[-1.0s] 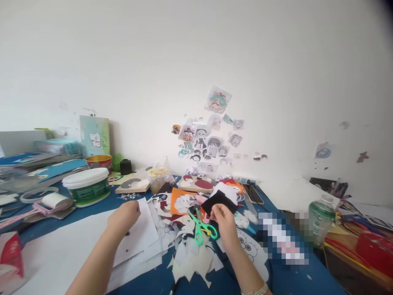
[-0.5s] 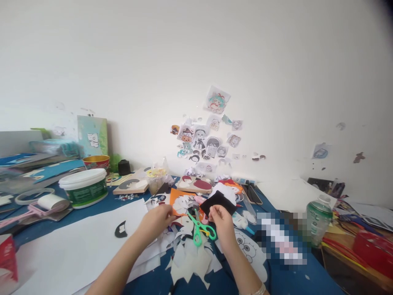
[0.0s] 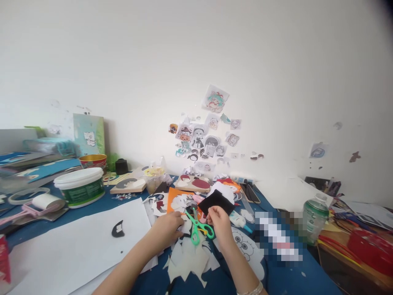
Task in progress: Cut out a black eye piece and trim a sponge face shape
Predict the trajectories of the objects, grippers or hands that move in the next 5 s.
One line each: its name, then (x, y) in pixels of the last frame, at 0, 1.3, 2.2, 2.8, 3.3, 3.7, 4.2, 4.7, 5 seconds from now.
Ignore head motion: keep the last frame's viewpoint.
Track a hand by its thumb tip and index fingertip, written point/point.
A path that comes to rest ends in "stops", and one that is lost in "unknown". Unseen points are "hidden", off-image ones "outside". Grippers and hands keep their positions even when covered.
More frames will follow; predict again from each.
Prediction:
small round paper eye template: hidden (177, 210) (194, 214) (194, 214) (193, 213) stops
left hand: (182, 231)/(183, 229) (178, 209)/(178, 213) (199, 217)/(196, 224) (198, 214)/(193, 222) (197, 212)/(192, 220) (197, 216)/(198, 219) (194, 218)/(196, 225) (194, 219)/(192, 227) (194, 218)/(196, 224)
right hand: (209, 208)/(209, 213) (207, 207)/(208, 211) (196, 218)/(193, 218) (195, 219)/(192, 219) stops

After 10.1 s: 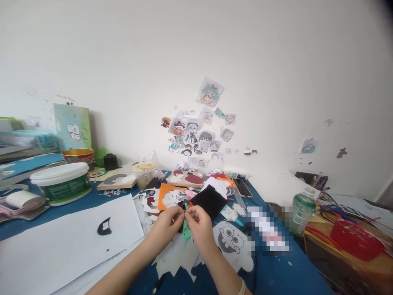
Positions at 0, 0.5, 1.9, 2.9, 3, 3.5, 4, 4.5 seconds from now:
small round paper eye template: (184, 211) (185, 214) (184, 212) (184, 212) (183, 212) (176, 207) (171, 205) hidden
left hand: (184, 214)/(180, 223) (185, 216)/(182, 223) (183, 213)/(182, 221) (184, 216)/(181, 223) (184, 216)/(181, 223) (175, 209)/(172, 219) (173, 203)/(170, 208) (175, 218)/(177, 215)
right hand: (185, 214)/(186, 216) (184, 215)/(187, 218) (186, 214)/(186, 215) (187, 216)/(184, 219) (187, 216)/(184, 219) (199, 206)/(195, 210) (202, 210)/(198, 215) (198, 210)/(195, 217)

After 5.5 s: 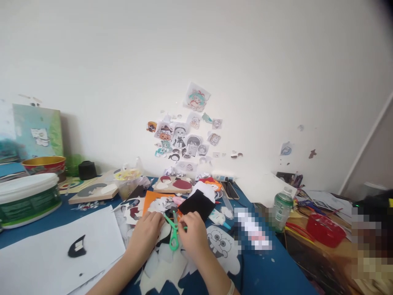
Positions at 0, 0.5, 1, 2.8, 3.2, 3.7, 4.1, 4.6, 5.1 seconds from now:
green plastic scissors: (174, 229) (174, 229) (174, 229) (174, 229) (174, 229) (175, 232) (174, 235) (175, 232) (196, 210)
left hand: (164, 218)/(162, 224) (161, 218)/(162, 218) (158, 220)/(160, 215) (170, 226)/(171, 225) (150, 236)/(167, 230) (163, 237)/(168, 233) (162, 234)/(169, 231) (157, 239)/(169, 229) (152, 238)/(170, 225)
right hand: (184, 224)/(180, 227) (186, 225)/(181, 227) (183, 234)/(179, 228) (188, 221)/(185, 230) (189, 229)/(183, 221) (177, 253)/(175, 233) (182, 252)/(175, 232) (177, 245)/(175, 227) (200, 212)/(197, 202)

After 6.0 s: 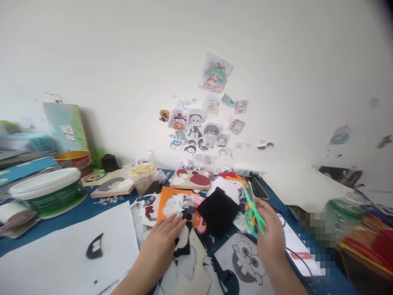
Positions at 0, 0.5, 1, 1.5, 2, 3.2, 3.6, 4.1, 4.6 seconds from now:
green plastic scissors: (253, 210) (287, 201) (285, 204) (276, 203) (267, 203) (265, 203) (270, 201) (274, 202) (275, 201)
left hand: (167, 241)/(187, 222) (172, 235)/(185, 221) (173, 232)/(184, 221) (188, 248)/(195, 234) (185, 237)/(193, 237) (192, 241)/(196, 237) (188, 236)/(191, 232) (182, 229)/(184, 227) (179, 229)/(179, 232)
right hand: (258, 206)/(252, 201) (295, 202)/(291, 197) (292, 205)/(289, 199) (281, 204)/(277, 199) (270, 201)/(268, 197) (265, 199)/(265, 195) (273, 198)/(271, 195) (278, 197)/(273, 192) (277, 197)/(273, 192)

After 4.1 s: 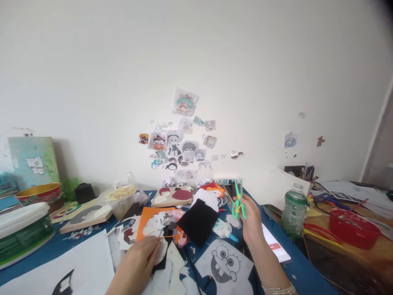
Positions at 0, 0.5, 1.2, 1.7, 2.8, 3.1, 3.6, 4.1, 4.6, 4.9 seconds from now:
green plastic scissors: (239, 202) (240, 201) (229, 219) (228, 211) (170, 292) (178, 294) stops
black felt sheet: (198, 221) (198, 221) (198, 221) (197, 218) (198, 234) (192, 236) (195, 235) (198, 222) (157, 271) (157, 271)
small round paper eye template: hidden hidden hidden hidden (147, 228) (148, 231) (156, 235) (152, 233) (142, 224) (156, 234)
left hand: (161, 245)/(165, 244) (158, 245)/(159, 250) (158, 242)/(154, 256) (158, 245)/(154, 257) (144, 231)/(141, 244) (148, 233)/(148, 247) (156, 236)/(153, 248) (153, 232)/(151, 244) (139, 229)/(140, 239) (151, 237)/(153, 248)
right hand: (240, 196)/(239, 194) (240, 197)/(239, 193) (238, 218)/(232, 217) (232, 215)/(227, 210) outside/(173, 294) (195, 255)/(194, 230) (212, 248)/(200, 230) (211, 227)/(201, 221) (180, 233)/(182, 240) (179, 228)/(187, 234)

